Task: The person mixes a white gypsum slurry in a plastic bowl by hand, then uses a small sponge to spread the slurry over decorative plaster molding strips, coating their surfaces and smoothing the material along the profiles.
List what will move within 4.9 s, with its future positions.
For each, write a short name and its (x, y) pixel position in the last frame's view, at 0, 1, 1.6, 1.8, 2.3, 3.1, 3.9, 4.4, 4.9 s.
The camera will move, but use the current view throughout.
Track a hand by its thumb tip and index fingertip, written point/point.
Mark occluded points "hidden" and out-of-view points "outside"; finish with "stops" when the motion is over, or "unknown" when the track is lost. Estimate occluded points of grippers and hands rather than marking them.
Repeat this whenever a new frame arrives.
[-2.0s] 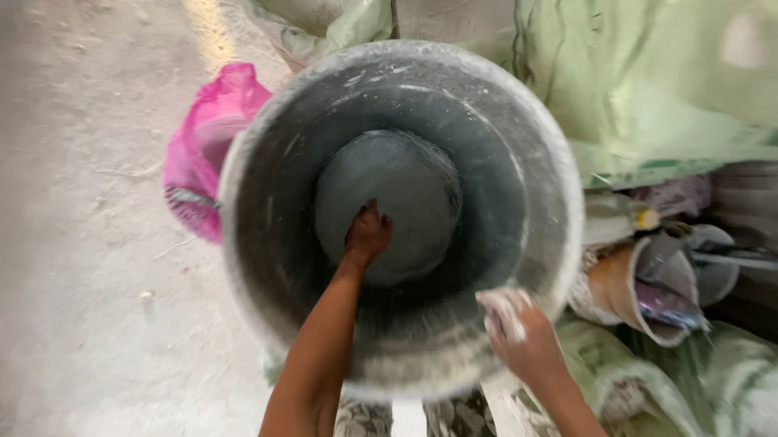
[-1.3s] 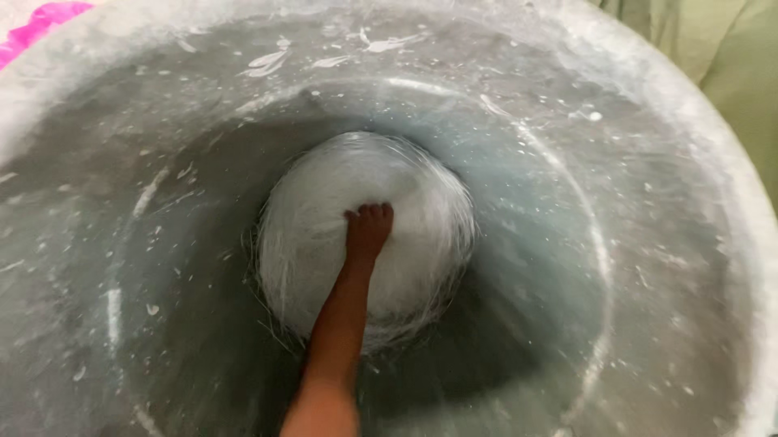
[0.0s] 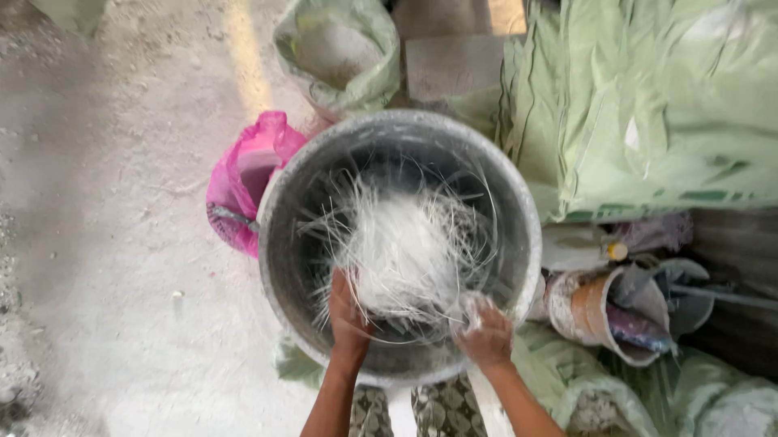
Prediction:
bunch of white fiber strands: (399, 255) (411, 282) (429, 275) (438, 279) (455, 279) (404, 300) (435, 318) (433, 295) (400, 240)
left hand: (372, 291)/(363, 262) (362, 310)/(361, 277) (386, 331)/(387, 288) (402, 324)/(388, 283) (388, 319)/(397, 273) (400, 320)/(391, 278) (428, 317)/(432, 267) (406, 293)/(398, 254) (408, 238)/(394, 220)
right hand: (457, 323)/(470, 299) (460, 324)/(474, 304) (466, 323)/(477, 315) (465, 322)/(479, 322) (483, 306)/(477, 284) (483, 277)/(480, 260) (491, 313)/(488, 278) (479, 310)/(478, 279) (504, 314)/(496, 299)

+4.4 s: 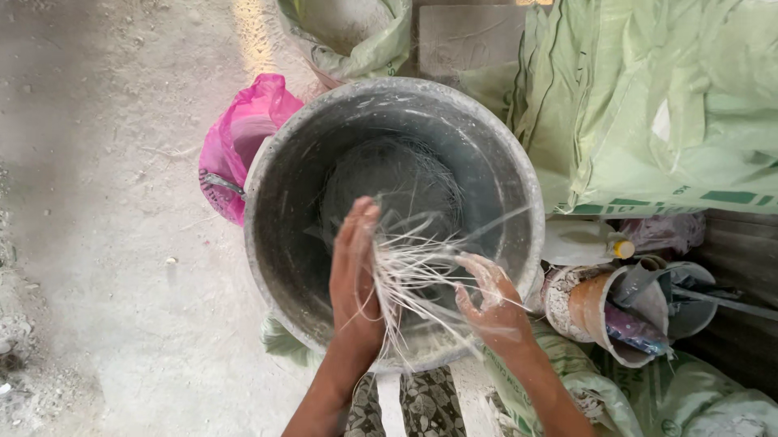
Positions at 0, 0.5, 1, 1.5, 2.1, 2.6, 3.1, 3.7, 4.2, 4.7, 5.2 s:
bunch of white fiber strands: (407, 267) (390, 216) (407, 224) (399, 212) (400, 216) (397, 217) (403, 222) (400, 213) (383, 202) (378, 204) (382, 217)
left hand: (379, 263)/(373, 220) (399, 215)/(386, 196) (420, 231)/(417, 223) (386, 237)/(388, 226) (386, 262)/(383, 236) (383, 261)/(360, 225) (373, 255)/(378, 231) (379, 270)/(381, 237) (377, 263)/(380, 238) (394, 252)/(398, 232) (412, 238)/(419, 220)
right hand: (459, 290)/(461, 259) (487, 298)/(480, 282) (512, 337)/(501, 323) (478, 288)/(478, 284) (470, 251)/(489, 221) (475, 250)/(476, 223) (463, 281)/(459, 261) (457, 293)/(452, 276) (472, 294)/(464, 276) (470, 305)/(469, 279) (495, 312)/(490, 287)

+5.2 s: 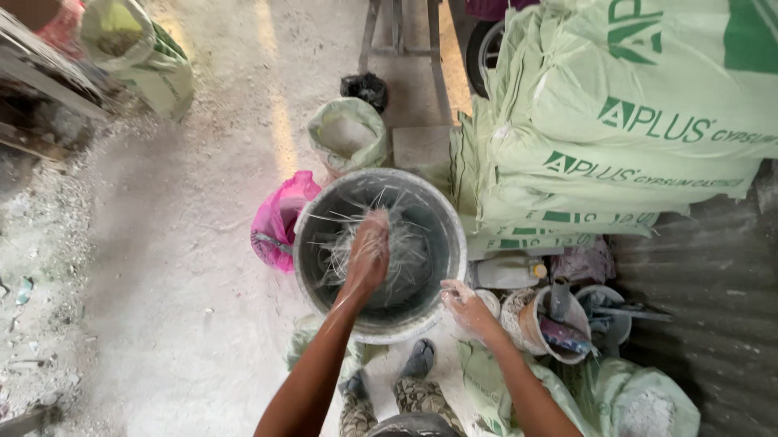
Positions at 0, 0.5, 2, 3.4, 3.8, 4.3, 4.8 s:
bunch of white fiber strands: (374, 249) (390, 268) stops
left hand: (386, 224)/(390, 222) (406, 231)/(382, 210) outside outside outside outside outside
right hand: (445, 295)/(442, 284) (461, 292)/(457, 279) outside outside outside outside outside

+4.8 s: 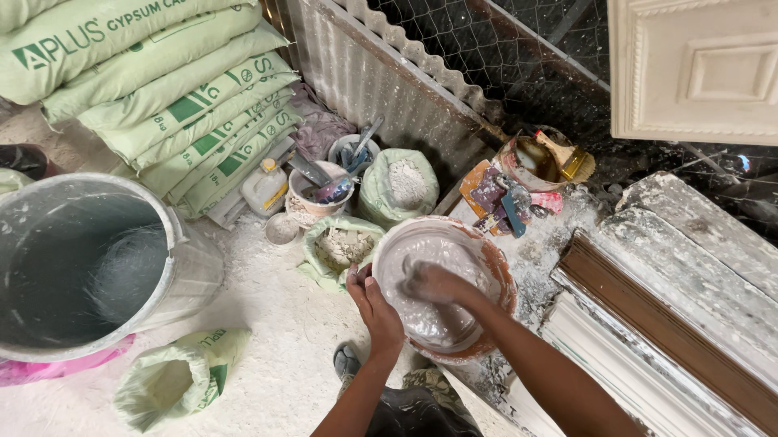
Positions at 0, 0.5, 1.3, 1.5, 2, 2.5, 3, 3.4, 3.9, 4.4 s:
left hand: (369, 281)/(357, 264) (351, 276)/(339, 262) (350, 273)/(339, 265) (356, 272)/(335, 263) (359, 271)/(339, 261) stops
right hand: (400, 283)/(414, 287) (432, 304)/(427, 286) (407, 275)/(404, 270) (402, 279)/(403, 275) (406, 276)/(405, 272) (425, 288)/(432, 292) (415, 277)/(421, 279) (396, 293)/(402, 293) (431, 292)/(437, 289) (404, 282)/(412, 280)

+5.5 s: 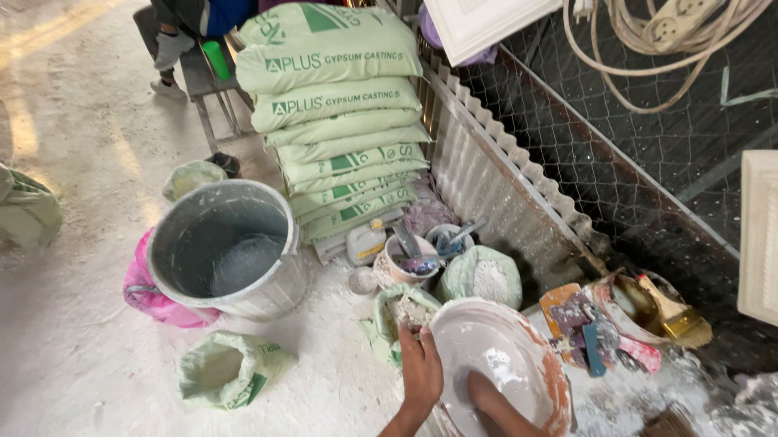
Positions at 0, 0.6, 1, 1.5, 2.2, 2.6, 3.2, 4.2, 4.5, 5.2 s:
right hand: (458, 378)/(460, 377) (453, 388)/(456, 385) (471, 373)/(464, 361) (472, 390)/(474, 387) (459, 381)/(460, 381) (449, 373)/(452, 375) (472, 373)/(476, 376) (462, 379)/(462, 379) unknown

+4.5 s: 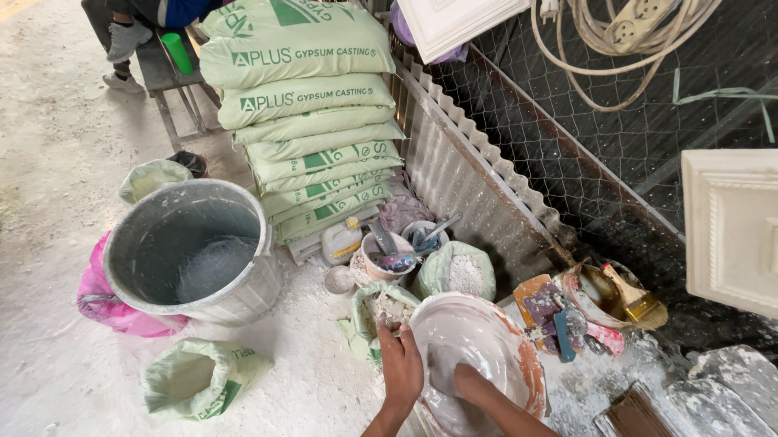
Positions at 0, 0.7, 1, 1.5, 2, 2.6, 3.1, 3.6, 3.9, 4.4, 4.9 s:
left hand: (404, 327)/(384, 313) (402, 326)/(383, 314) (402, 327)/(382, 315) (403, 326)/(384, 314) (399, 323)/(379, 312) (390, 322)/(367, 311) stops

